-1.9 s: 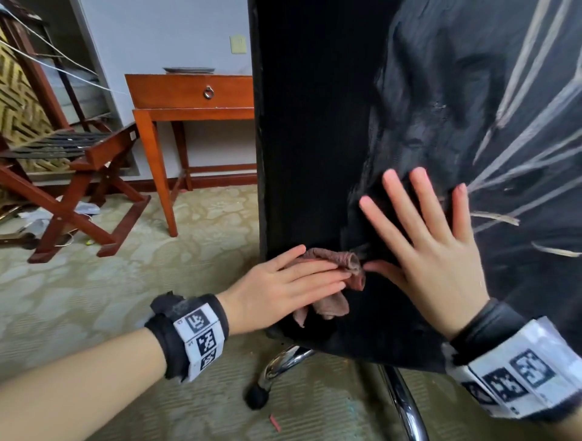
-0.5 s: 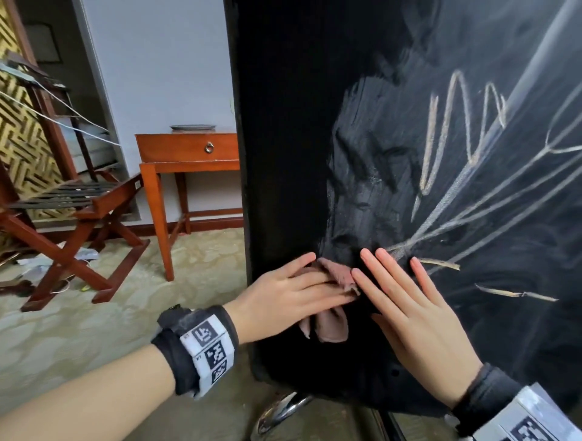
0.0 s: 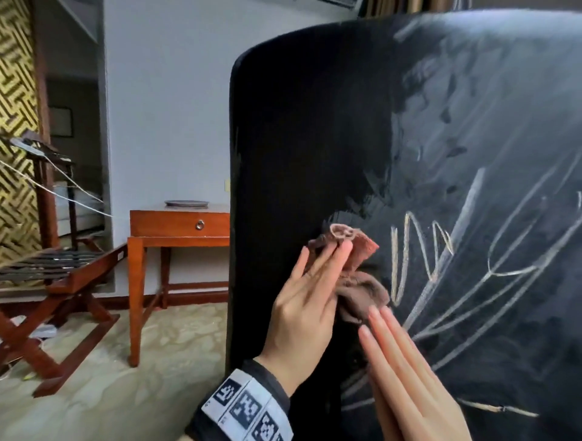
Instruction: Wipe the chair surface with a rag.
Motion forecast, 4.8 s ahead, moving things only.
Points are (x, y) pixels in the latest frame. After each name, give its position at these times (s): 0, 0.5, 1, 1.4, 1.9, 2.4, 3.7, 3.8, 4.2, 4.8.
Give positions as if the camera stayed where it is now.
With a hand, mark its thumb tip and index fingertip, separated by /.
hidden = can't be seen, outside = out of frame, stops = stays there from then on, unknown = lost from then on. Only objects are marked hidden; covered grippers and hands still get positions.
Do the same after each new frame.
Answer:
small pinkish-brown rag: (350, 271) (359, 223) (353, 182) (448, 82) (393, 52) outside outside outside (442, 151) (397, 126)
left hand: (327, 279)/(335, 242) (372, 301)/(358, 237) (300, 185)/(359, 114) (395, 126)/outside (370, 127)/outside (377, 143)/(358, 39) (389, 166)/(370, 61) (392, 167)/(374, 62) (351, 231)/(368, 94) (339, 243)/(361, 117)
right hand: (372, 370)/(357, 326) (349, 287)/(381, 233) (372, 200)/(348, 176) (424, 133)/(437, 79) (414, 85)/(401, 43) (560, 65)/outside outside outside (467, 177)/(429, 153) (416, 154)/(383, 138)

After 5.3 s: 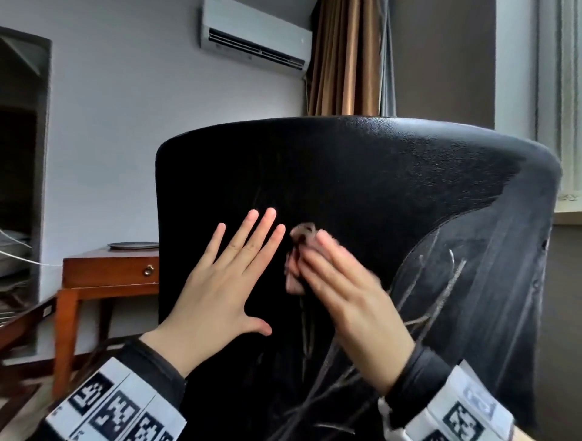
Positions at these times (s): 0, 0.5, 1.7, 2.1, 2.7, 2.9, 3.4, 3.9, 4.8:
small pinkish-brown rag: (304, 255) (321, 273) (216, 338) (217, 341) (256, 436) (263, 432) outside (316, 399) outside
left hand: (269, 342)/(277, 229) (234, 373)/(267, 271) (210, 371)/(183, 286) (212, 399)/(183, 299) outside/(234, 358) outside/(237, 360) outside/(245, 383) outside/(266, 373) outside/(263, 392)
right hand: (321, 281)/(297, 258) (348, 299)/(319, 273) (262, 327)/(216, 313) (235, 364)/(223, 321) (275, 429)/(248, 408) outside/(251, 427) outside/(266, 419) (333, 432)/(304, 414) outside

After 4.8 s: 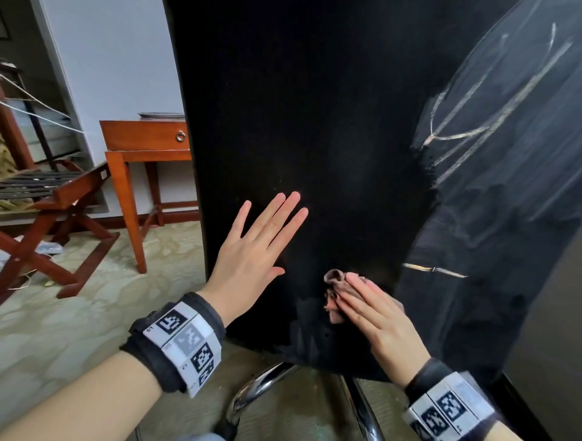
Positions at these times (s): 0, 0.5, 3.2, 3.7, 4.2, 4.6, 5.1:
small pinkish-brown rag: (340, 294) (316, 319) hidden (261, 135) outside outside outside
left hand: (277, 273)/(296, 207) (256, 309)/(282, 246) (244, 254)/(200, 178) (241, 217)/(186, 108) outside outside outside
right hand: (358, 300)/(333, 286) (348, 311)/(327, 290) unknown

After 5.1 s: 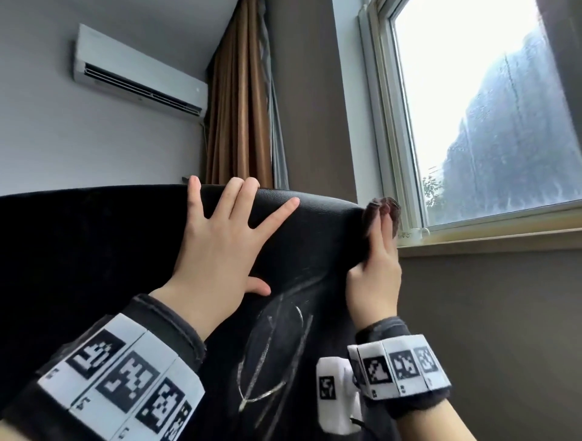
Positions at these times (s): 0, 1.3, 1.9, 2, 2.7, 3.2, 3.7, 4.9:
small pinkish-brown rag: (382, 216) (362, 245) (289, 295) (271, 344) (267, 323) (268, 364) (287, 366) (370, 290)
left hand: (279, 281)/(298, 187) (264, 328)/(274, 222) (255, 362)/(267, 249) (251, 367)/(264, 252) (244, 378)/(259, 264) (230, 387)/(255, 269) (267, 406)/(279, 294) (268, 410)/(273, 301)
right hand: (369, 265)/(381, 203) (360, 302)/(356, 236) (294, 329)/(288, 296) (283, 374)/(268, 337) (276, 357)/(266, 319) (282, 400)/(262, 364) (300, 404)/(283, 363) (377, 356)/(367, 290)

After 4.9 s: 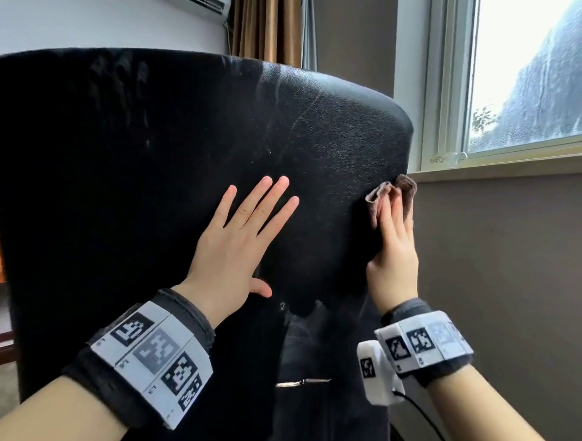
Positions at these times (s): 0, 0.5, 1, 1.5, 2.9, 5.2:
small pinkish-brown rag: (391, 197) (402, 210) (398, 232) (319, 267) (269, 159) (234, 262)
left hand: (281, 285)/(291, 188) (289, 284)/(298, 189) (291, 285)/(301, 190) (274, 303)/(294, 209) (223, 334)/(184, 228) (190, 379)/(197, 271)
right hand: (387, 258)/(388, 196) (394, 265)/(394, 205) (398, 286)/(392, 228) (326, 301)/(315, 269) (282, 189)/(266, 156) (228, 295)/(221, 265)

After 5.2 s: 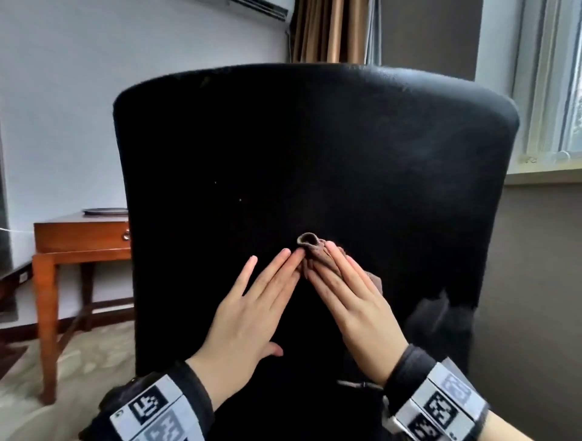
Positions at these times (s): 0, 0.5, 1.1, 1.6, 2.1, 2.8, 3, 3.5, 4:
small pinkish-brown rag: (320, 256) (343, 376) (368, 361) (408, 309) (427, 282) (448, 312) (421, 310) (473, 307) (460, 314)
left hand: (272, 360)/(282, 262) (310, 368)/(328, 281) (305, 396)/(347, 320) (327, 392)/(365, 317) (334, 384)/(373, 315) (331, 387)/(370, 312) (332, 387)/(369, 313) (345, 382)/(379, 313) (311, 408)/(355, 328)
right hand: (316, 286)/(306, 258) (351, 401)/(333, 372) (383, 379)/(363, 354) (410, 343)/(404, 315) (437, 329)/(431, 281) (433, 359)/(443, 310) (431, 352)/(422, 307) (459, 349)/(476, 299) (450, 359)/(463, 310)

